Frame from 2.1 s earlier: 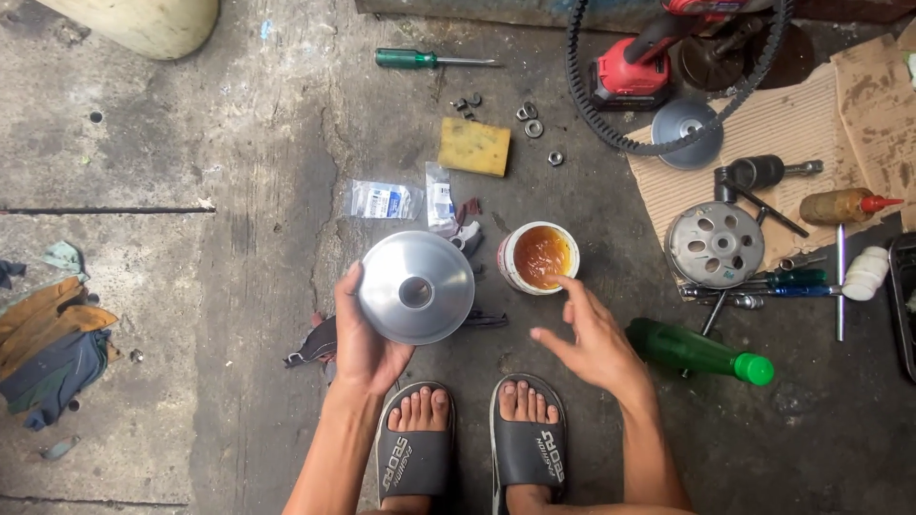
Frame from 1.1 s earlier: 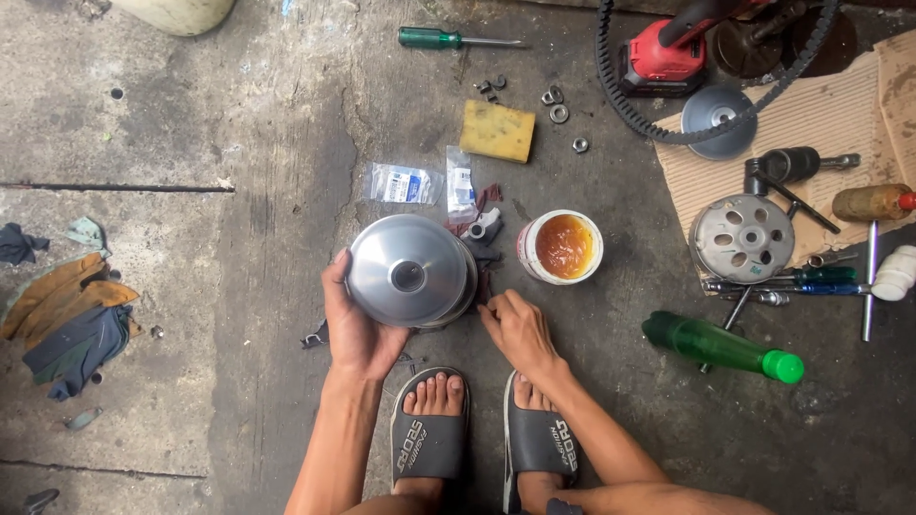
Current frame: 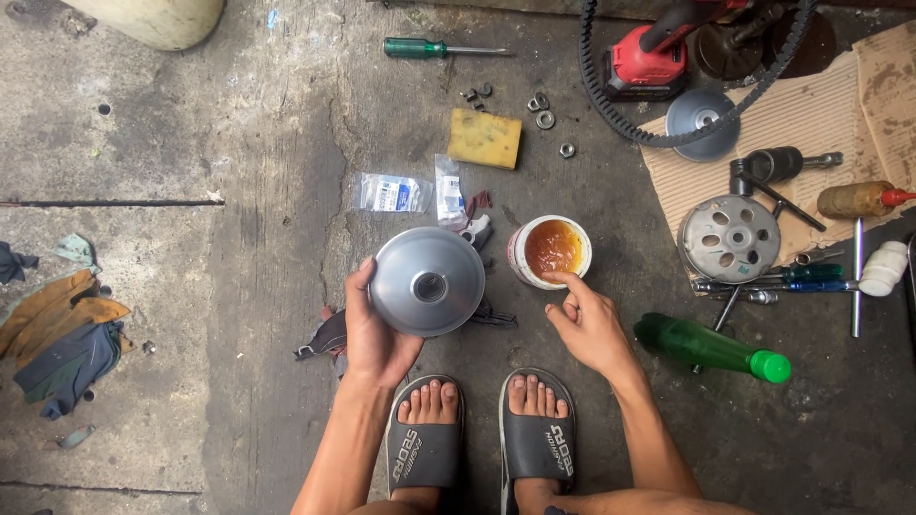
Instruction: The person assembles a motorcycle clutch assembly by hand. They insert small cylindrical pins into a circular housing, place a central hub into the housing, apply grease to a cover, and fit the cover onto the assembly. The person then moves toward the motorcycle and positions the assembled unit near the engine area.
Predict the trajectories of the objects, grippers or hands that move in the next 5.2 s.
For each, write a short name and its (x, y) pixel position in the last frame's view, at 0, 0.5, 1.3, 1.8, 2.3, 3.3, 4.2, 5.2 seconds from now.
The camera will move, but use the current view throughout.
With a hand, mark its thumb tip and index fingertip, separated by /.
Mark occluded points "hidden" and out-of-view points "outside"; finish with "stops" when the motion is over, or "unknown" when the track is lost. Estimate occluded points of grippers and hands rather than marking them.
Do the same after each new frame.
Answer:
silver conical variator pulley: (426, 282) (424, 283) (453, 285) (454, 285) (443, 284) (444, 285) (455, 286) (446, 286)
left hand: (365, 257)/(408, 250) (361, 258)/(406, 250) (405, 274)/(453, 267) (403, 275)/(453, 266) (390, 268)/(436, 269) (394, 268)/(438, 268) (405, 274)/(449, 250) (393, 286)/(433, 256)
right hand: (554, 313)/(547, 282) (559, 311)/(556, 274) (489, 359)/(464, 299) (498, 343)/(465, 300) (579, 306)/(574, 268) (563, 306)/(560, 276) (518, 384)/(494, 304) (495, 361)/(459, 304)

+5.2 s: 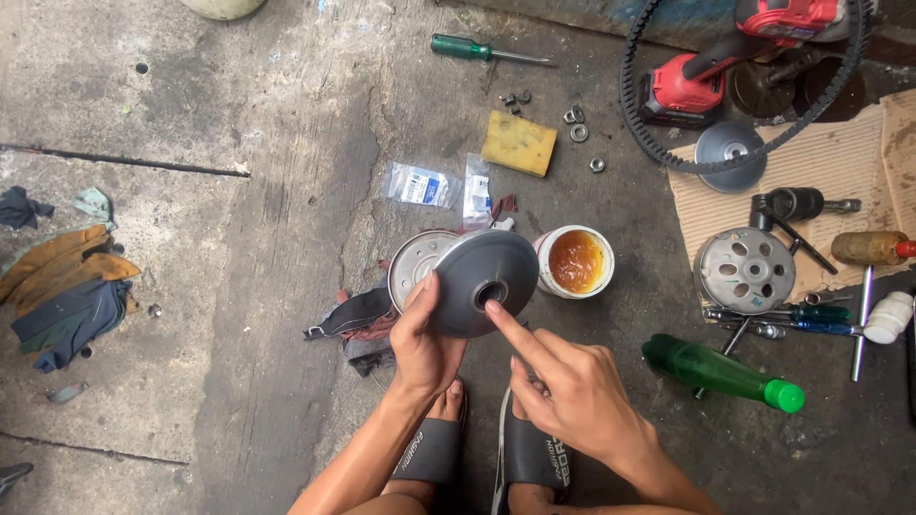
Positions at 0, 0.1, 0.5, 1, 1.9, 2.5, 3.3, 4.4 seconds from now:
silver conical variator pulley: (484, 283) (483, 282) (482, 283) (484, 267) (488, 284) (491, 284) (490, 292) (401, 318)
left hand: (432, 278)/(472, 253) (430, 281)/(468, 252) (462, 291)/(473, 249) (491, 290)/(478, 261) (497, 310)/(486, 277) (491, 311)/(480, 270) (498, 309)/(480, 276) (403, 288)/(421, 285)
right hand: (523, 363)/(496, 303) (526, 366)/(499, 313) (519, 343)/(493, 295) (517, 378)/(480, 281) (537, 350)/(505, 306) (510, 391)/(486, 294) (526, 361)/(502, 308) (501, 332)/(508, 300)

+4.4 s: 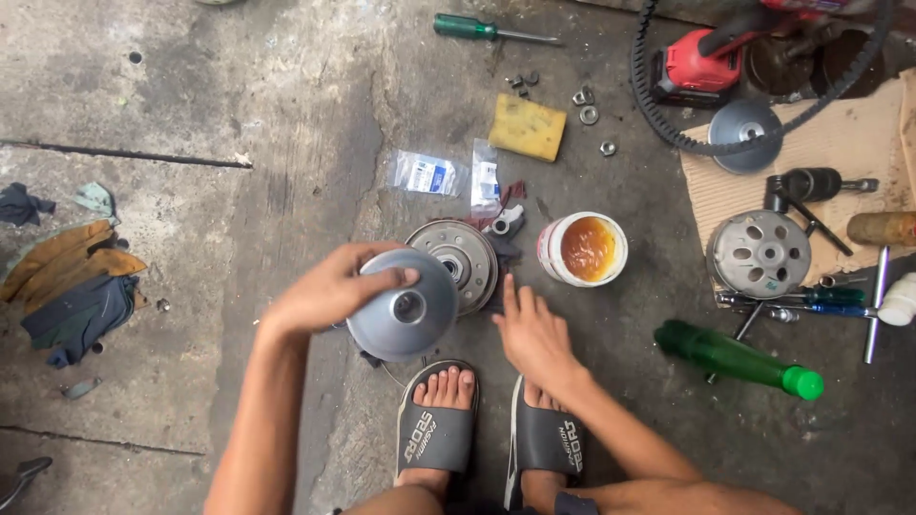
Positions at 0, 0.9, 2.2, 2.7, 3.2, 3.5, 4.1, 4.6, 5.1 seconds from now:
silver conical variator pulley: (402, 305) (413, 272) (448, 270) (442, 268) (441, 269) (446, 269) (466, 280) stops
cylindrical steel sleeve bushing: (499, 226) (482, 218) (442, 273) (445, 273) (445, 276) (456, 284) (464, 300) stops
left hand: (403, 275)/(421, 271) (366, 238)/(394, 228) (417, 241)/(429, 224) (418, 244)/(422, 220) (417, 245)/(424, 219) (422, 252)/(430, 224) (483, 325)/(454, 236) (485, 320)/(453, 236) (483, 307)/(455, 237)
right hand: (504, 314)/(510, 281) (498, 233)/(494, 217) (480, 286)/(464, 269) (476, 289)/(462, 271) (477, 294)/(464, 278) (471, 299)/(484, 250) (477, 333)/(497, 235) (476, 335)/(497, 234) (477, 326)/(497, 234)

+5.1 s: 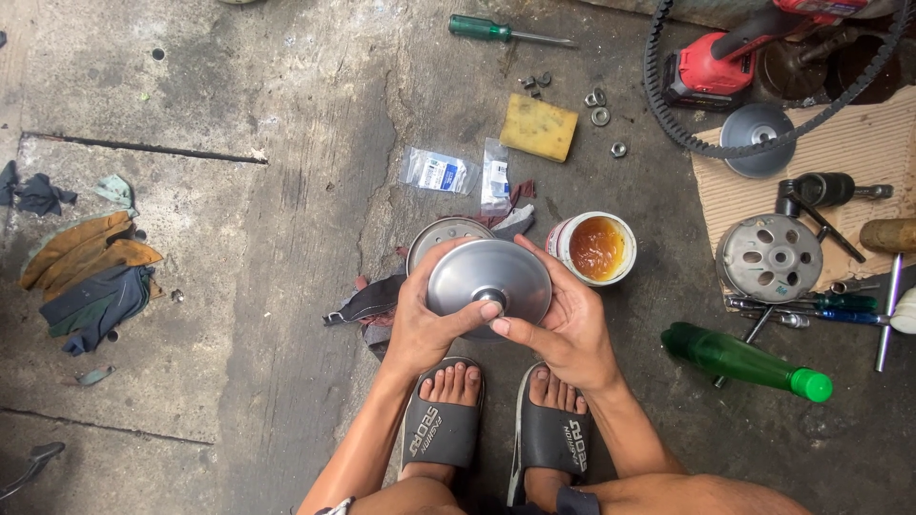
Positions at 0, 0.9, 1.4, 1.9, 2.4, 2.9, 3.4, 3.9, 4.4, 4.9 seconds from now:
silver conical variator pulley: (488, 286) (492, 274) (497, 270) (496, 277) (501, 307) (477, 301) (450, 303) (436, 288) (424, 288) (423, 287)
left hand: (502, 312)/(476, 241) (443, 234)/(472, 219) (450, 240)/(475, 247) (457, 242)/(485, 251) (468, 272)/(481, 312) (489, 304)/(471, 299) (443, 290)/(435, 288) (396, 253)/(421, 260) (434, 289)/(418, 267) (430, 288)/(411, 266)
right hand: (494, 330)/(518, 240) (533, 302)/(547, 251) (551, 270)/(531, 266) (547, 269)/(527, 261) (549, 274)/(527, 306) (505, 266)/(497, 297) (502, 280)/(480, 280) (482, 259)/(467, 276) (463, 250)/(451, 264) (470, 253)/(453, 261)

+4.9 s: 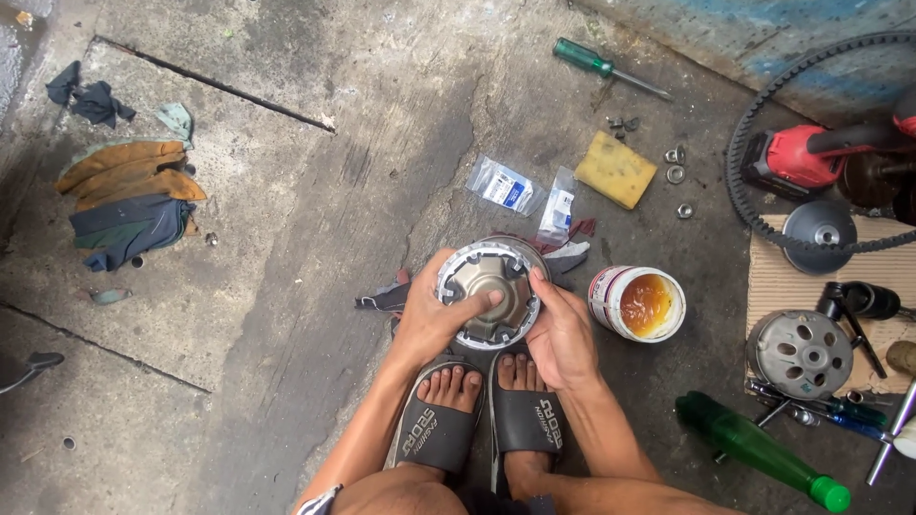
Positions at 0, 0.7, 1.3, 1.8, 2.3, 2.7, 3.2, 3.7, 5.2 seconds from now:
right hand: (539, 271)/(519, 275) (537, 273)/(515, 275) (535, 275)/(516, 277) (535, 275)/(517, 276) (532, 267)/(511, 269) (534, 268)/(512, 269) (531, 269)/(506, 270) (517, 285)/(502, 285) (528, 273)/(500, 271)

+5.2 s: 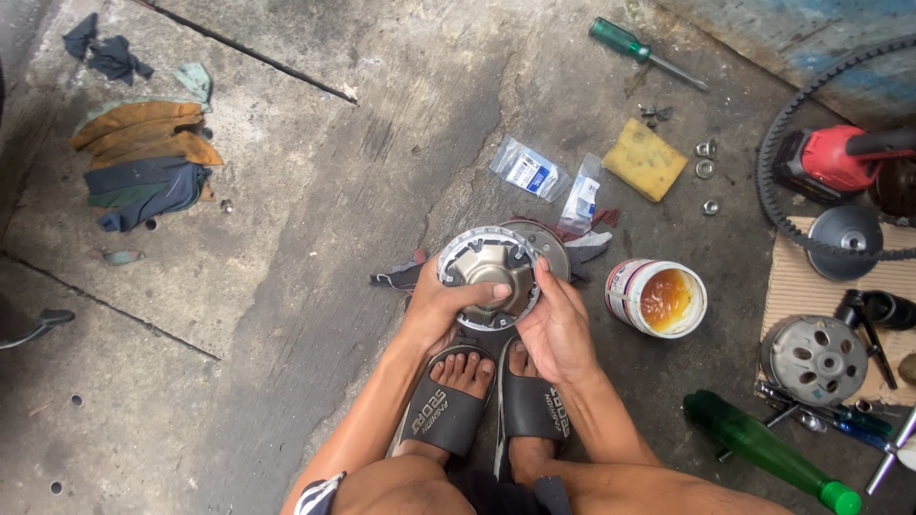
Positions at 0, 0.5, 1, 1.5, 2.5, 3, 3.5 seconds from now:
silver conical variator pulley: (488, 279) (392, 300) (247, 376) (149, 413) (224, 389) (215, 421) (121, 455)
round steel clutch assembly: (541, 249) (541, 249) (541, 249) (541, 249) (541, 249) (528, 236) (569, 215)
left hand: (511, 294)/(495, 254) (407, 306)/(386, 276) (242, 388)/(225, 337) (118, 424)/(125, 374) (157, 383)/(199, 363) (151, 416)/(187, 401) (54, 471)/(91, 442)
right hand: (543, 261)/(514, 256) (434, 272)/(407, 272) (263, 357)/(260, 345) (149, 410)/(161, 383) (500, 352)/(533, 329) (438, 309)/(485, 225) (463, 300)/(502, 212)

